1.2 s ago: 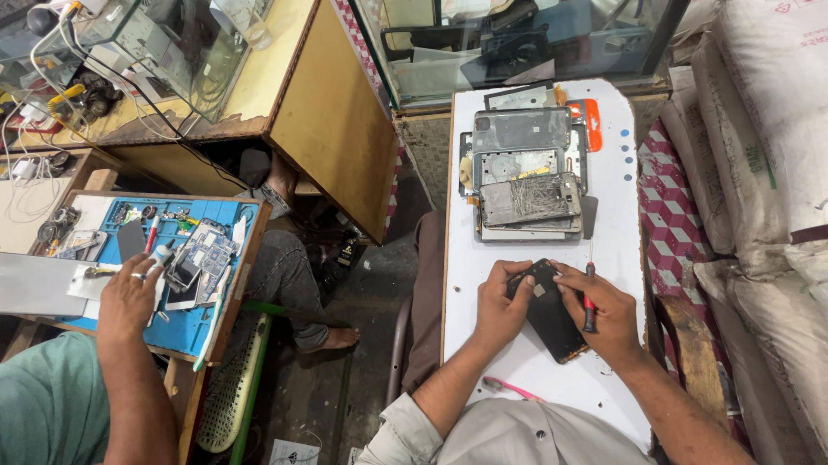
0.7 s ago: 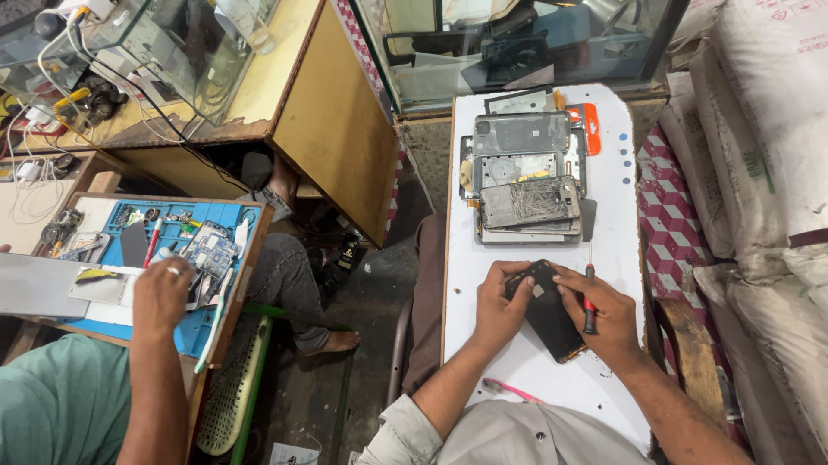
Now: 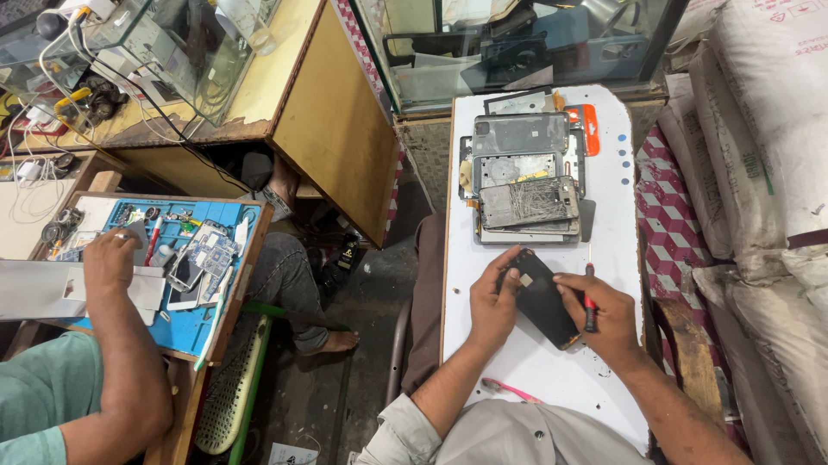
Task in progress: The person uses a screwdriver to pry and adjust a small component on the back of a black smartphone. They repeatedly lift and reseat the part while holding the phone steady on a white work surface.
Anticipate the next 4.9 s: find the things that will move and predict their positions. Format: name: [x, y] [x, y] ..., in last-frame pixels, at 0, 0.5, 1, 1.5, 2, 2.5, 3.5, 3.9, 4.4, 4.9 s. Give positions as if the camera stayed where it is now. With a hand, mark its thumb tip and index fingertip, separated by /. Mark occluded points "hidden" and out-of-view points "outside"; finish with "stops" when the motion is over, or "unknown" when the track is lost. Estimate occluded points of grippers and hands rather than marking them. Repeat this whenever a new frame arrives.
black smartphone: [542, 300] [568, 293] [565, 295] stops
red and black screwdriver: [590, 294] [631, 284] [614, 284] stops
left hand: [518, 271]/[519, 249] [538, 285]/[533, 258] [539, 289]/[528, 262] [547, 296]/[529, 263] [544, 291]/[531, 264] [543, 291]/[529, 262] [555, 310]/[542, 262] [548, 302]/[541, 263] [544, 301]/[540, 263] [546, 296]/[545, 255]
right hand: [561, 289]/[557, 277] [593, 273]/[597, 261] [582, 276]/[582, 265] stops

